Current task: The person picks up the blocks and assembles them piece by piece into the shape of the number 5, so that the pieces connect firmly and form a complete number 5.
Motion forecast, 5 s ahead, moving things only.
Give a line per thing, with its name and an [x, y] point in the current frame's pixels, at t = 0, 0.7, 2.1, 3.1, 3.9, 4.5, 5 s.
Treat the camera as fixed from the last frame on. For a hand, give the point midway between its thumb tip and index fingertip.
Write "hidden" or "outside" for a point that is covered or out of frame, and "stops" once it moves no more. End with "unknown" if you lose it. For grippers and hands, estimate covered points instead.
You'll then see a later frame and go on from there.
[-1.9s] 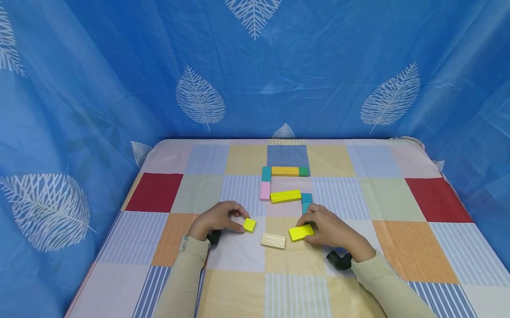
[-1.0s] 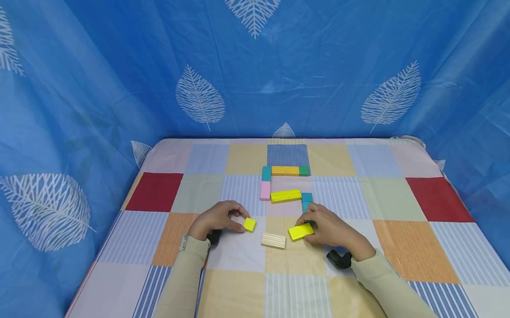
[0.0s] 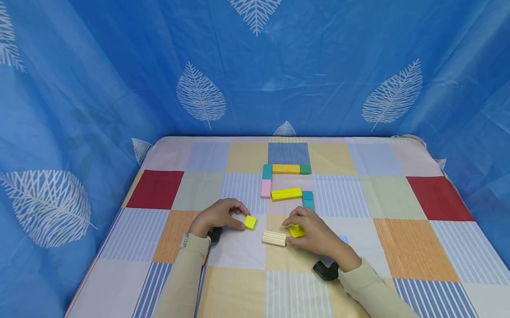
right hand: [287, 234] [280, 243] [284, 235] [306, 224] [343, 232] [348, 244] [348, 244]

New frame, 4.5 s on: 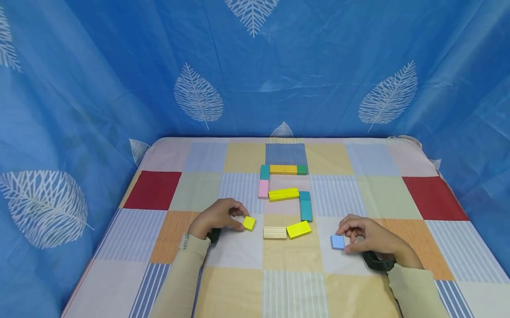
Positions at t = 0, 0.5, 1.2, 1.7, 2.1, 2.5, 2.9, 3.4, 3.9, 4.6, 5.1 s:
light blue square block: [338, 242] [338, 242] [337, 242] [338, 241] [337, 240] [335, 237] [328, 231] [313, 217] [301, 216] [287, 213] [277, 213]
left hand: [246, 224] [250, 230] stops
right hand: [344, 244] [344, 244] [343, 244] [343, 243] [343, 243] [341, 239] [335, 233] [318, 221] [307, 218] [292, 214] [281, 215]

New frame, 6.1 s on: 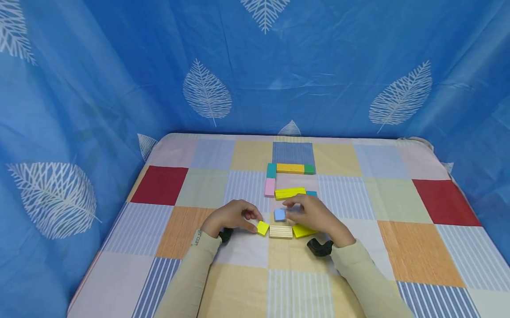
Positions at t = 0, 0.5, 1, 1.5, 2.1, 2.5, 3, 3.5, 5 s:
light blue square block: [280, 215] [280, 215] [280, 215] [280, 215] [280, 215] [280, 215] [280, 215] [267, 211] [257, 216]
left hand: [260, 228] [260, 228] [260, 228] [260, 229] [260, 227] [267, 215] [282, 217] [268, 214] [258, 214]
right hand: [287, 212] [301, 211] [316, 219] [317, 229] stops

